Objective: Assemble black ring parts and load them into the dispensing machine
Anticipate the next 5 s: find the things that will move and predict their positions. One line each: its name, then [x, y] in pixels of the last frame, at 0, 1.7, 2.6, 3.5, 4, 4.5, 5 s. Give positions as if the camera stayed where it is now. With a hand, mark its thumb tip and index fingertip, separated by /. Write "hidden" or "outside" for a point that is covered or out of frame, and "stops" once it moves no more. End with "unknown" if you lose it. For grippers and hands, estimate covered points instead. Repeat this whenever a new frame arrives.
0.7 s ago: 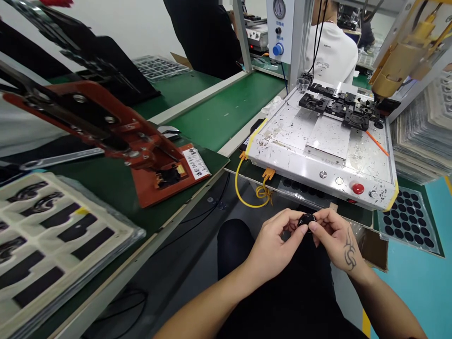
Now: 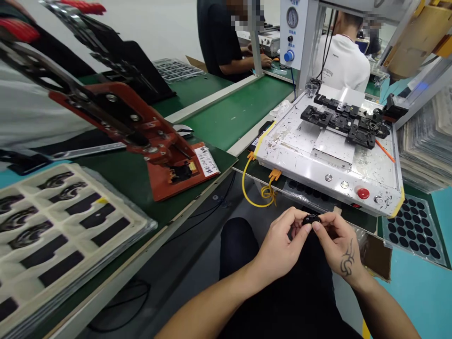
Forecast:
black ring case with cover: [311, 219] outside hidden hidden hidden hidden hidden
black ring case: [30, 235] outside [376, 187] outside [388, 131] [378, 129] [385, 117]
black ring case: [369, 126] [369, 126] [369, 126] [365, 132] [398, 95] [347, 124] [309, 171]
left hand: [310, 224]/[311, 226] [18, 193]/outside [334, 170]/[344, 161] [381, 133]/[375, 130] [406, 113]/[402, 100] [350, 140]/[348, 122] [310, 181]/[313, 165]
right hand: [314, 222]/[313, 224] [311, 224]/[305, 213] [353, 194]/[358, 178] [434, 174]/[432, 169] [370, 140]/[373, 136] [366, 136]/[363, 137] [393, 144]/[389, 143]

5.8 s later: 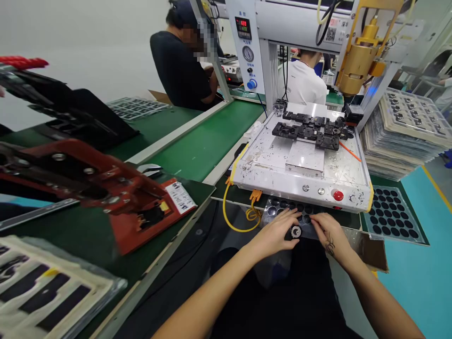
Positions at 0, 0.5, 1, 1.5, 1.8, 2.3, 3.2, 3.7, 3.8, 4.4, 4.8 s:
black ring case: [296, 232] [299, 231] [305, 215] [301, 221] [298, 230] [296, 235] [295, 237] [296, 239] [295, 239] [297, 243] [299, 248]
black round cover disc: hidden hidden [319, 226] [326, 222] [318, 226] [318, 234] [317, 238] [317, 241] [317, 241] [326, 240] [318, 241]
left hand: [296, 241]/[301, 229] [298, 241]/[303, 229] [305, 224]/[307, 215] [304, 229]/[304, 216] [305, 242]/[297, 224] [293, 233]/[298, 225] [293, 235]/[300, 227] [293, 239]/[300, 229] [294, 239]/[300, 229] [305, 262]/[303, 232] [306, 264]/[305, 237]
right hand: [313, 222]/[306, 220] [310, 225]/[301, 221] [323, 233]/[318, 232] [328, 222]/[324, 216] [320, 222]/[322, 225] [320, 229]/[323, 238] [320, 233]/[325, 242] [320, 235]/[325, 246] [320, 235]/[325, 246] [331, 236]/[332, 244] [319, 234]/[325, 244]

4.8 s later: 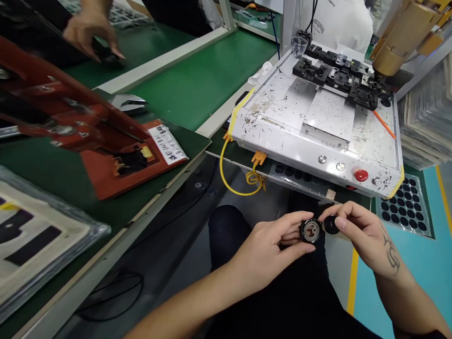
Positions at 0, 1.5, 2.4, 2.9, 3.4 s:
black ring case: [311, 231] [311, 231] [311, 232] [311, 231] [301, 220]
black round cover disc: [331, 224] [325, 227] [325, 227] [325, 227] [386, 169]
left hand: [315, 248]/[317, 217] [311, 248]/[317, 219] [312, 248]/[317, 220] [314, 250]/[317, 219] [305, 235]/[302, 210]
right hand: [335, 218]/[338, 228] [326, 220]/[335, 231] [326, 220]/[335, 231] [327, 220]/[336, 231] [388, 170]/[389, 180]

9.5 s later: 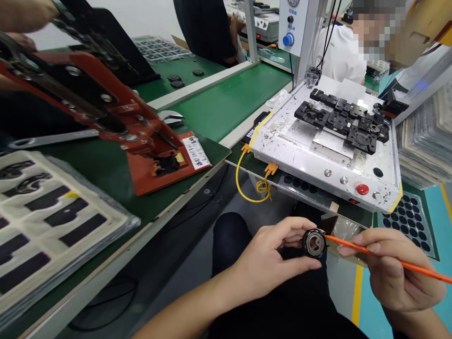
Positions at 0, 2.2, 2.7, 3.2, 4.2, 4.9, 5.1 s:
black ring case: [314, 243] [303, 232] [307, 236] [301, 236] [305, 229] [309, 222] [306, 223]
black round cover disc: [378, 171] [378, 171] [378, 171] [378, 171] [378, 171] [378, 171] [367, 193]
orange stick tool: hidden [374, 256] [389, 251] [404, 235] [390, 148] stops
left hand: [322, 270]/[317, 231] [306, 245]/[300, 225] [309, 250]/[306, 227] [304, 248]/[299, 225] [311, 245]/[303, 219] [315, 239]/[308, 213] [312, 242]/[306, 214]

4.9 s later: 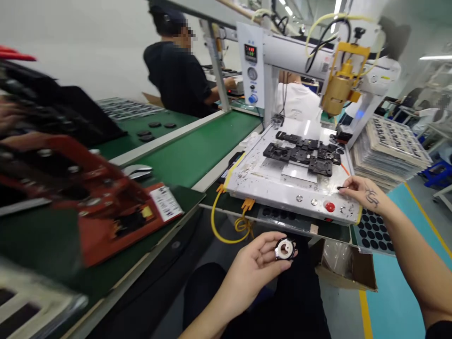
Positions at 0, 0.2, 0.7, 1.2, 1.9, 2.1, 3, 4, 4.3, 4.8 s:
black ring case: [285, 250] [283, 251] [272, 253] [272, 255] [271, 257] [271, 257] [273, 262] [276, 261] [276, 260] [274, 254]
black round cover disc: [340, 188] [331, 210] [291, 243] [293, 254] [288, 253] [288, 253] [273, 259] [275, 258] [274, 257] [272, 252]
left hand: [291, 265]/[285, 241] [289, 269]/[282, 242] [278, 265]/[274, 242] [268, 254]/[275, 243] [265, 254]/[275, 244] [265, 255]/[275, 244] [270, 259]/[279, 245] [274, 261]/[281, 245] [275, 268]/[280, 248] [272, 263]/[271, 231]
right hand: [339, 190]/[345, 192] [331, 210]/[336, 211] [293, 239]/[294, 238] [293, 246]/[300, 255] [290, 247]/[296, 257] [290, 247]/[296, 259] [280, 255]/[286, 262] [281, 255]/[287, 263] [282, 258]/[286, 265] [277, 256]/[278, 256]

